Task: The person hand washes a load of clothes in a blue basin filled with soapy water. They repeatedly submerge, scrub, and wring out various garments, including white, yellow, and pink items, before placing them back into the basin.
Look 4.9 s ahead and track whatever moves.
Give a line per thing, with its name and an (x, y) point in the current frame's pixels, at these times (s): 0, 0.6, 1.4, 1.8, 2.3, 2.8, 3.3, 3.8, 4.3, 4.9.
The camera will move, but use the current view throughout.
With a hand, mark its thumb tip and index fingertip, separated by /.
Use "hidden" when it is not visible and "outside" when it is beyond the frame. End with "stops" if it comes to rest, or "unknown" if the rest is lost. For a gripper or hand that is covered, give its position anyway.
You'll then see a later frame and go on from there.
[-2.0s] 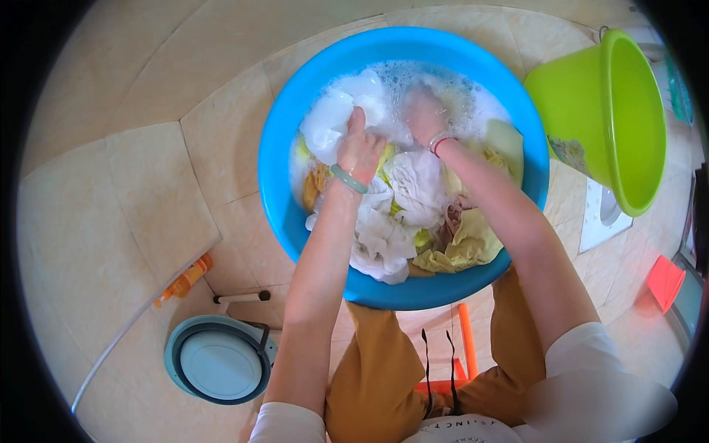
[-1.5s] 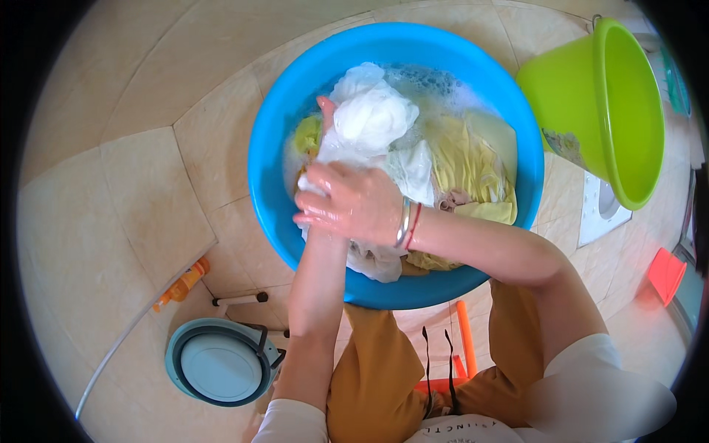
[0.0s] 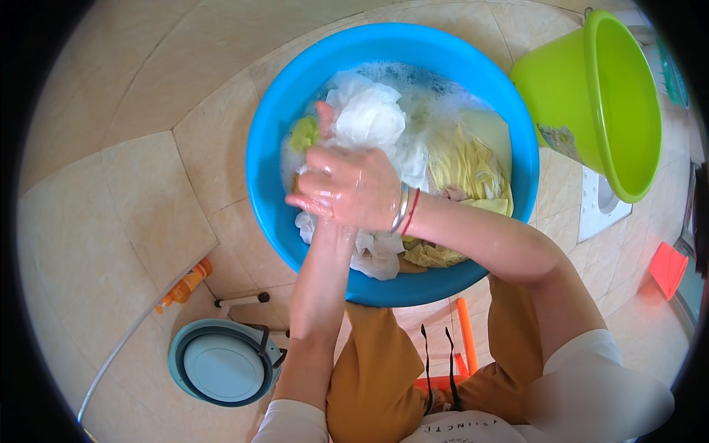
white garment: (368, 124) (358, 118) (382, 129) (364, 118) (364, 111) (359, 101) (344, 150) (339, 129) (356, 117) (352, 132)
left hand: (319, 104)/(368, 95) (322, 124)/(336, 112) (332, 104)/(380, 103) (398, 138)/(400, 146) (314, 138)/(320, 105) (364, 124)/(366, 103) (301, 107)/(352, 96) (318, 135)/(341, 118) (340, 118)/(351, 114) (331, 111)/(356, 107)
right hand: (302, 200)/(320, 191) (397, 98)/(400, 92) (314, 215)/(327, 205) (393, 116)/(389, 103) (415, 103)/(418, 77) (379, 116)/(391, 108) (320, 252)/(319, 239) (315, 156)/(321, 153) (400, 123)/(395, 105) (317, 231)/(327, 219)

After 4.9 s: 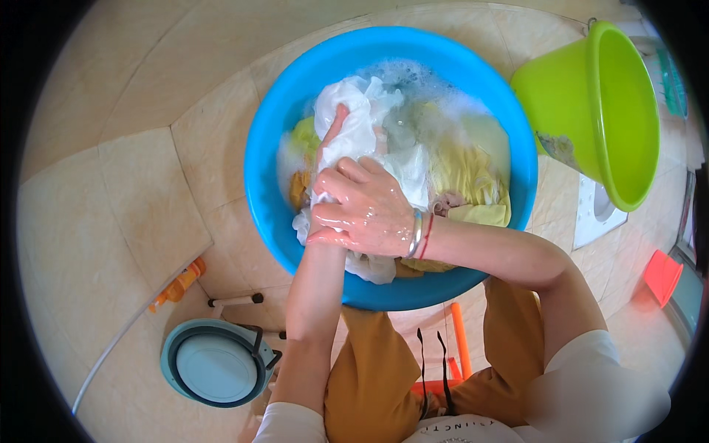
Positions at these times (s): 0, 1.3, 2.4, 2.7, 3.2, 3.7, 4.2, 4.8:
white garment: (360, 135) (364, 138) (362, 120) (349, 118) (350, 127) (373, 122) (380, 120) (381, 108)
left hand: (339, 113)/(365, 110) (347, 107)/(379, 105) (345, 119)/(360, 114) (351, 122)/(368, 116) (344, 129)/(362, 118) (319, 141)/(328, 138) (371, 148)/(371, 103) (341, 133)/(339, 120)
right hand: (321, 233)/(333, 221) (346, 217)/(350, 205) (400, 119)/(400, 106) (352, 177)/(358, 170) (323, 170)/(338, 172) (436, 101)/(443, 98) (396, 137)/(390, 110) (395, 129)/(396, 78)

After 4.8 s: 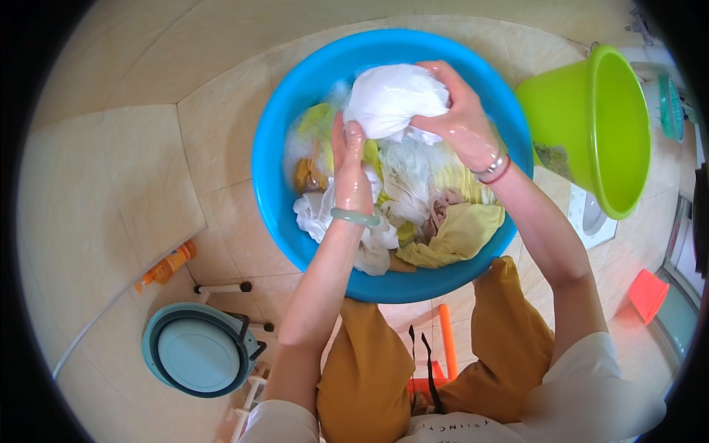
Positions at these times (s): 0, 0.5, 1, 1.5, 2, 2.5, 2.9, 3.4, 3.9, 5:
white garment: (394, 100) (425, 129) (433, 145) (429, 149) (445, 185) (428, 199) (414, 207) (412, 193) (409, 145) (620, 128)
left hand: (355, 118)/(350, 109) (389, 135)/(402, 123) (395, 136)/(399, 118) (409, 130)/(389, 111) (461, 228)/(471, 208) (449, 280)/(455, 270) (446, 269)/(444, 273) (437, 244)/(440, 245) (347, 117)/(390, 114) (634, 95)/(619, 88)
right hand: (407, 120)/(412, 74) (465, 105)/(455, 90) (456, 116)/(455, 91) (481, 125)/(442, 114) (438, 147)/(404, 139) (420, 197)/(386, 162) (394, 220)/(369, 193) (400, 167)/(384, 162) (470, 115)/(428, 101) (634, 141)/(632, 128)

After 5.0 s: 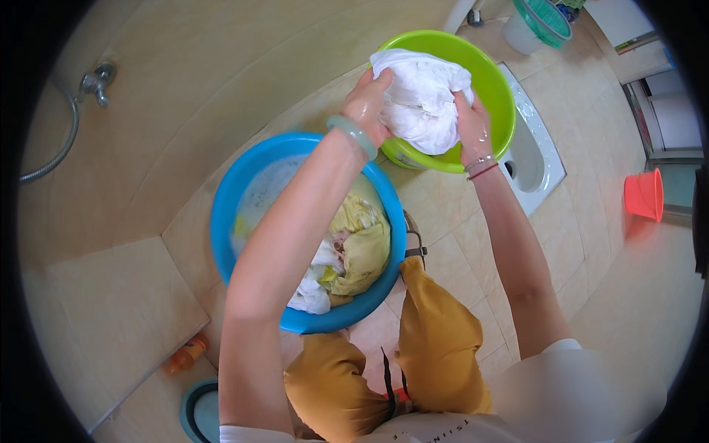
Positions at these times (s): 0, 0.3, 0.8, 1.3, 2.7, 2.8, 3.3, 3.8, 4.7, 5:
white garment: (423, 97) (426, 110) (407, 121) hidden hidden hidden hidden hidden hidden hidden
off-white garment: hidden hidden (307, 232) (307, 245) (255, 219) (260, 217) (315, 225) (317, 248) (328, 249) (324, 255)
crumpled white garment: (314, 286) (314, 286) (314, 286) (314, 286) (314, 286) (314, 286) (314, 286) (314, 286) (279, 276) (281, 283)
left hand: (394, 68)/(397, 69) (408, 75)/(414, 77) (372, 96)/(381, 97) (289, 220)/(291, 210) (225, 215)/(230, 207) (228, 217)/(232, 210) (345, 251)/(354, 242) (314, 252)/(303, 228) (258, 258)/(256, 259) (267, 271)/(260, 271)
right hand: (451, 93)/(453, 81) (444, 107)/(436, 97) (432, 105)/(429, 102) (313, 239)/(317, 229) (321, 203)/(320, 185) (324, 212)/(322, 195) (339, 294)/(334, 281) (315, 239)/(308, 210) (321, 252)/(320, 226) (327, 257)/(337, 246)

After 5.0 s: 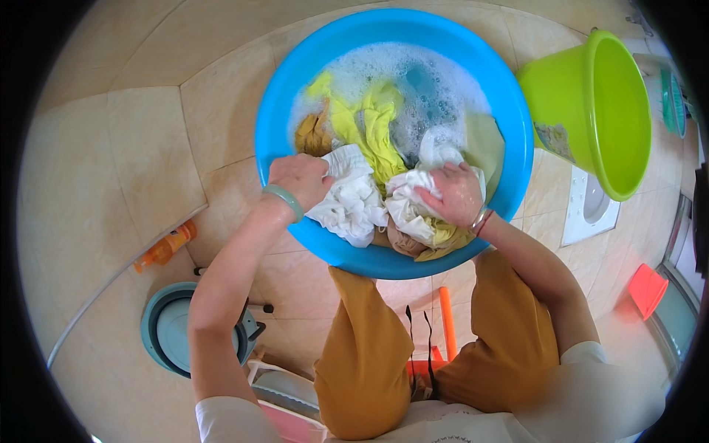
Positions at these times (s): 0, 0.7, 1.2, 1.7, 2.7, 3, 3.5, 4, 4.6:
off-white garment: (427, 188) (423, 186) (440, 174) stops
dusty pink garment: (403, 239) (403, 239) (405, 218) (419, 107) (413, 103) (404, 91) (404, 85) (385, 84) (393, 85)
crumpled white garment: (343, 197) (329, 191) (344, 184) stops
left hand: (331, 175)/(319, 171) (373, 189)/(386, 168) (396, 172)/(402, 166) (384, 102)/(387, 91) (359, 91)/(363, 91) (367, 73)/(361, 66) (344, 68)/(344, 79) (340, 113)/(364, 102) (346, 74)/(333, 67)
right hand: (417, 189)/(432, 180) (422, 183)/(426, 172) (415, 221)/(418, 215) (476, 78)/(466, 71) (447, 105)/(444, 96) (437, 75)/(441, 68) (452, 72)/(451, 71) (462, 98)/(453, 83) (446, 87)/(449, 79)

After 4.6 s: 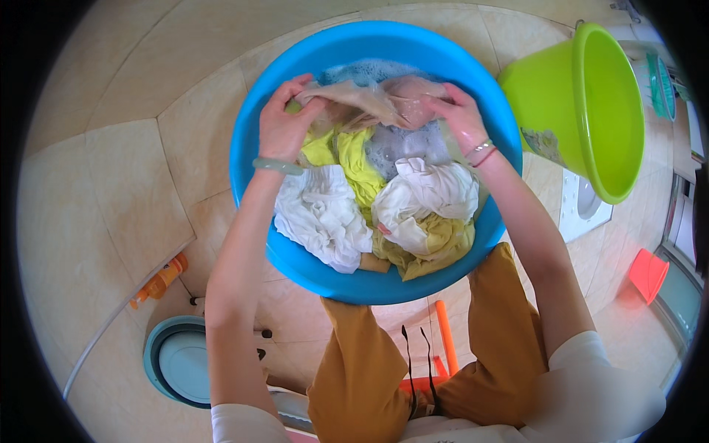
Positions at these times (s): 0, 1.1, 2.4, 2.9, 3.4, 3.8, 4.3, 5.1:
dusty pink garment: (371, 103) (370, 117) (370, 137) (380, 141) (371, 153) (387, 165) (391, 160) (369, 142)
left hand: (321, 96)/(307, 89) (354, 104)/(332, 89) (358, 133)/(387, 126) (357, 137)/(384, 131) (342, 143)/(365, 133) (362, 136)/(390, 125) (365, 136)/(393, 128) (351, 140)/(377, 130)
right hand: (428, 99)/(430, 90) (396, 104)/(410, 96) (366, 126)/(375, 130) (365, 142)/(371, 148) (355, 155)/(365, 158) (372, 121)/(384, 130) (376, 106)/(385, 108) (361, 151)/(371, 151)

